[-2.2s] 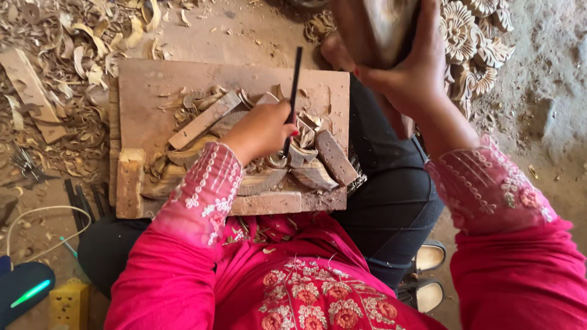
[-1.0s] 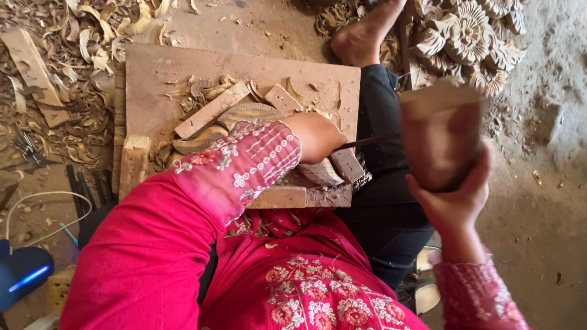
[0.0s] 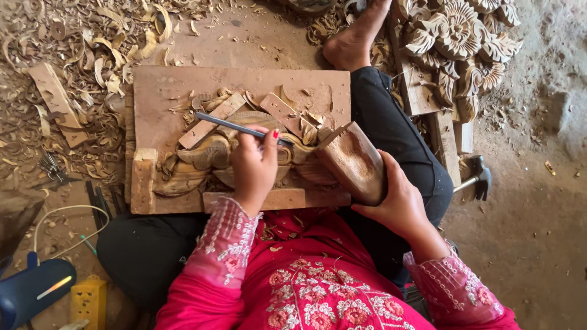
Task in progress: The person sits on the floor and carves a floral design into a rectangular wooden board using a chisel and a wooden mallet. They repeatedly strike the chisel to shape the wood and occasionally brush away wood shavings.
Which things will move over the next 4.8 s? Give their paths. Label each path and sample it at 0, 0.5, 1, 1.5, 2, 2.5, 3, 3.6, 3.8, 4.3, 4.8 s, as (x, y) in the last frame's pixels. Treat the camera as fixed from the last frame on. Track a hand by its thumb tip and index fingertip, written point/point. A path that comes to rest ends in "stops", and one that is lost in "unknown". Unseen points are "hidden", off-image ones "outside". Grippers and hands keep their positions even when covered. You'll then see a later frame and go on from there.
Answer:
thin dark metal chisel: (244, 129) (262, 132) (256, 118) (286, 99) (301, 99) (300, 102) (285, 115) (268, 127) (280, 134) (293, 155) (340, 204)
wooden block mallet: (354, 165) (352, 137) (288, 24) (322, 30) (369, 12) (371, 0) (311, 54) (256, 71) (262, 85) (378, 171) (375, 170)
left hand: (276, 131)/(269, 133) (282, 133)/(274, 134) (280, 128)/(272, 128) (293, 115)/(286, 110) (303, 124)/(296, 117) (305, 128)/(296, 119) (297, 129)/(288, 125) (286, 134)/(279, 138) (293, 133)/(291, 135) (301, 158)/(288, 156) (340, 215)/(332, 206)
right hand: (355, 206)/(380, 150) (357, 184)/(389, 124) (291, 65)/outside (338, 52)/outside (361, 61)/outside (361, 49)/outside (332, 72)/(316, 13) (287, 86)/(234, 36) (287, 98)/(236, 62) (370, 203)/(401, 151) (370, 204)/(399, 154)

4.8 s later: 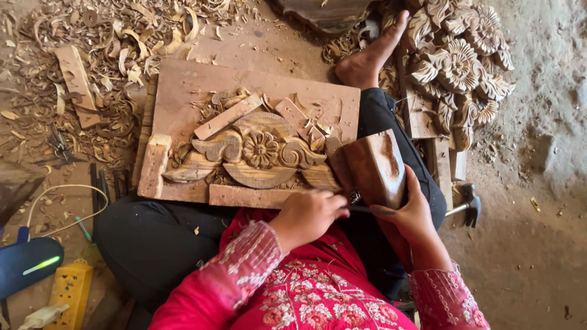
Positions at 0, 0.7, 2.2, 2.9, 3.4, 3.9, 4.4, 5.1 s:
thin dark metal chisel: (344, 207) (344, 154) (331, 108) (318, 113) (258, 183) (297, 186) (284, 167) (290, 155)
wooden block mallet: (378, 179) (387, 178) (423, 55) (383, 68) (369, 179) (355, 182) (365, 180) (389, 188)
left hand: (343, 217)/(336, 209) (368, 155)/(360, 160) (347, 95)/(347, 101) (332, 95)/(332, 98) (310, 187)/(285, 162) (307, 194)/(310, 189) (302, 182)/(296, 182) (308, 165)/(305, 166)
right hand: (371, 210)/(401, 166) (377, 208)/(409, 160) (404, 105)/(446, 19) (386, 90)/(392, 35) (367, 213)/(393, 152) (349, 218)/(383, 168) (358, 215)/(393, 166) (351, 231)/(372, 180)

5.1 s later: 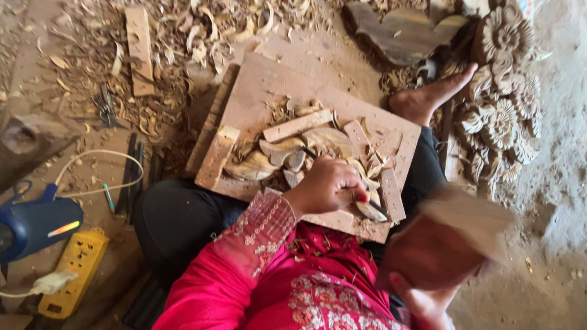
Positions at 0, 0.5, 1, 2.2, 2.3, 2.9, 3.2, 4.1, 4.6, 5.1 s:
thin dark metal chisel: (347, 184) (348, 159) (344, 130) (321, 110) (320, 107) (322, 114) (321, 119) (324, 139) (323, 155) (318, 168)
wooden block mallet: (438, 246) (450, 194) (431, 143) (406, 78) (448, 49) (418, 83) (415, 91) (401, 156) (458, 176) (391, 209)
left hand: (366, 201)/(358, 198) (377, 164)/(365, 168) (370, 123)/(362, 129) (335, 95)/(336, 99) (331, 97)/(334, 100) (335, 99)/(335, 102) (339, 104)/(339, 107) (351, 129)/(348, 132) (350, 156)/(340, 159) (348, 173)/(335, 175)
right hand: (391, 277)/(419, 230) (420, 228)/(456, 183) (417, 184)/(457, 110) (399, 112)/(416, 36) (437, 70)/(474, 20) (430, 104)/(428, 65) (409, 124)/(430, 60) (402, 183)/(418, 131) (425, 202)/(445, 169) (380, 240)/(415, 190)

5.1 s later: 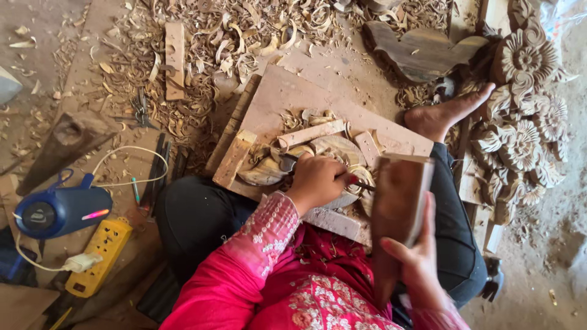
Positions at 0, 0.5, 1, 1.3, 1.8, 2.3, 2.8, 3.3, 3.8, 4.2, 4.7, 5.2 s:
thin dark metal chisel: (328, 172) (335, 212) (288, 133) (288, 114) (299, 111) (302, 112) (317, 114) (321, 112) (339, 113) (341, 121) (346, 123) (354, 134)
wooden block mallet: (398, 215) (422, 217) (387, 210) (388, 212) (423, 107) (350, 63) (363, 61) (371, 63) (415, 68) (429, 82) (433, 92) (445, 118)
left hand: (356, 178)/(345, 180) (343, 224)/(340, 222) (298, 144)/(292, 138) (302, 123)/(293, 118) (311, 123)/(302, 118) (313, 123)/(305, 116) (322, 125)/(315, 118) (325, 128)/(318, 120) (336, 133)/(328, 123) (338, 137)/(332, 127) (334, 142)/(334, 132) (336, 148)/(345, 143)
right hand: (385, 245)/(423, 198) (388, 252)/(438, 206) (376, 245)/(417, 205) (375, 246)/(417, 207) (395, 168)/(476, 117) (373, 92)/(377, 32) (385, 87)/(396, 31) (386, 94)/(418, 32) (406, 111)/(459, 47) (410, 125)/(451, 68) (410, 132)/(462, 81) (416, 154)/(472, 111)

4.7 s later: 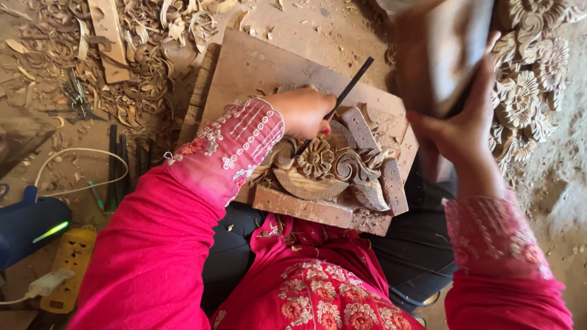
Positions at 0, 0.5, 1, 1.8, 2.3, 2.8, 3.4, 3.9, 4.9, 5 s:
thin dark metal chisel: (334, 107) (344, 121) (355, 145) (350, 162) (344, 162) (344, 178) (331, 210) (309, 214) (206, 117) (273, 152)
wooden block mallet: (440, 69) (453, 102) (439, 157) (459, 185) (434, 195) (437, 216) (433, 272) (387, 278) (382, 216) (381, 218)
left hand: (321, 131)/(321, 118) (323, 139)/(334, 131) (336, 150)/(343, 143) (377, 158)/(379, 157) (370, 160)/(374, 158) (371, 184)/(376, 186) (344, 222)/(346, 227) (326, 233)/(327, 236) (244, 123)/(218, 105) (306, 152)/(306, 147)
right hand: (410, 118)/(477, 55) (416, 144)/(485, 93) (414, 189)/(480, 159) (432, 219)/(473, 153) (419, 223)/(458, 165) (416, 256)/(473, 196) (375, 301)/(437, 259) (405, 290)/(357, 256) (369, 252)/(423, 209) (365, 254)/(418, 212)

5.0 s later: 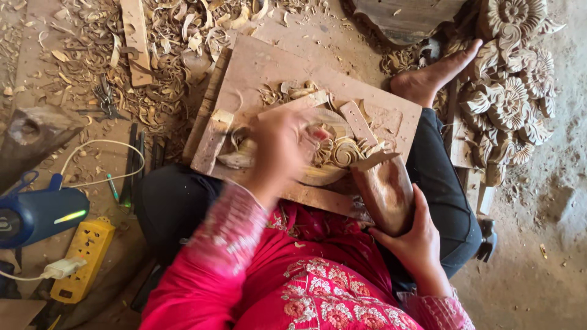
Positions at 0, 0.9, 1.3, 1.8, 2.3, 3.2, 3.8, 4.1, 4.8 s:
thin dark metal chisel: (289, 128) (344, 121) (335, 108) (322, 97) (322, 90) (298, 93) (276, 88) (272, 94) (294, 140)
wooden block mallet: (385, 194) (454, 146) (424, 97) (440, 54) (438, 49) (358, 36) (303, 28) (277, 27) (389, 165)
left hand: (317, 127)/(317, 122) (375, 110)/(370, 116) (362, 89)/(362, 95) (312, 119)/(310, 111) (317, 109)/(313, 104) (302, 107)/(296, 102) (287, 103)/(282, 101) (282, 105)/(278, 106) (292, 143)/(284, 138)
right hand: (373, 230)/(418, 185) (415, 183)/(482, 154) (407, 139)/(462, 93) (405, 102)/(482, 48) (411, 81)/(490, 27) (382, 72)/(386, 5) (341, 56)/(319, 2) (314, 49)/outside (381, 204)/(418, 156)

